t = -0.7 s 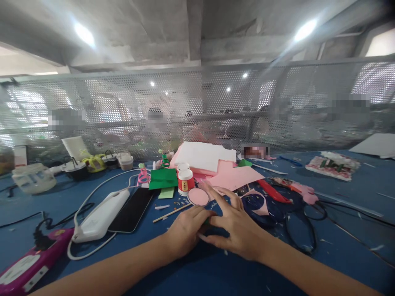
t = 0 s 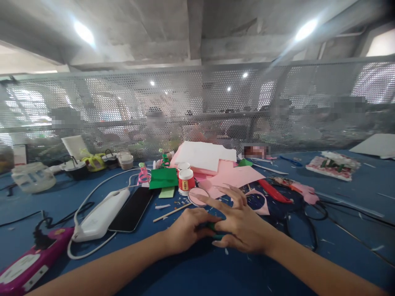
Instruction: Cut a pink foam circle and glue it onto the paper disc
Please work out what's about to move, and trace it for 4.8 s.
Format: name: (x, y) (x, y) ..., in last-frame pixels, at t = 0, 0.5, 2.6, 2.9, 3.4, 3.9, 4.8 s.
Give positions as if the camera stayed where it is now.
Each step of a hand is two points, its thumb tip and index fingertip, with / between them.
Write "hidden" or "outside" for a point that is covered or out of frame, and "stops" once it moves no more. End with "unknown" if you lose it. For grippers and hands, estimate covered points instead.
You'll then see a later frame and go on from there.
left hand: (217, 234)/(220, 224) (207, 222)/(218, 215) (206, 215)/(212, 208) (206, 214)/(211, 207) (202, 210)/(208, 198) (203, 208)/(206, 207) (203, 207)/(202, 216)
right hand: (214, 247)/(213, 233) (209, 231)/(205, 229) (220, 210)/(196, 206) (222, 200)/(193, 212) (219, 196)/(195, 211) (228, 192)/(201, 206) (227, 193)/(198, 207)

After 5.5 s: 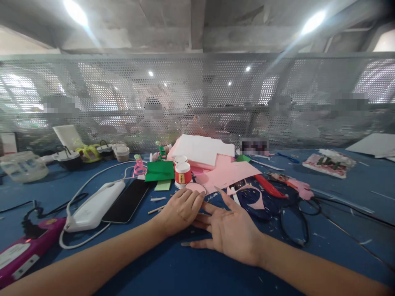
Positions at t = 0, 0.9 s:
left hand: (199, 204)/(204, 198) (197, 202)/(197, 208)
right hand: (220, 189)/(190, 199) (214, 196)/(190, 205)

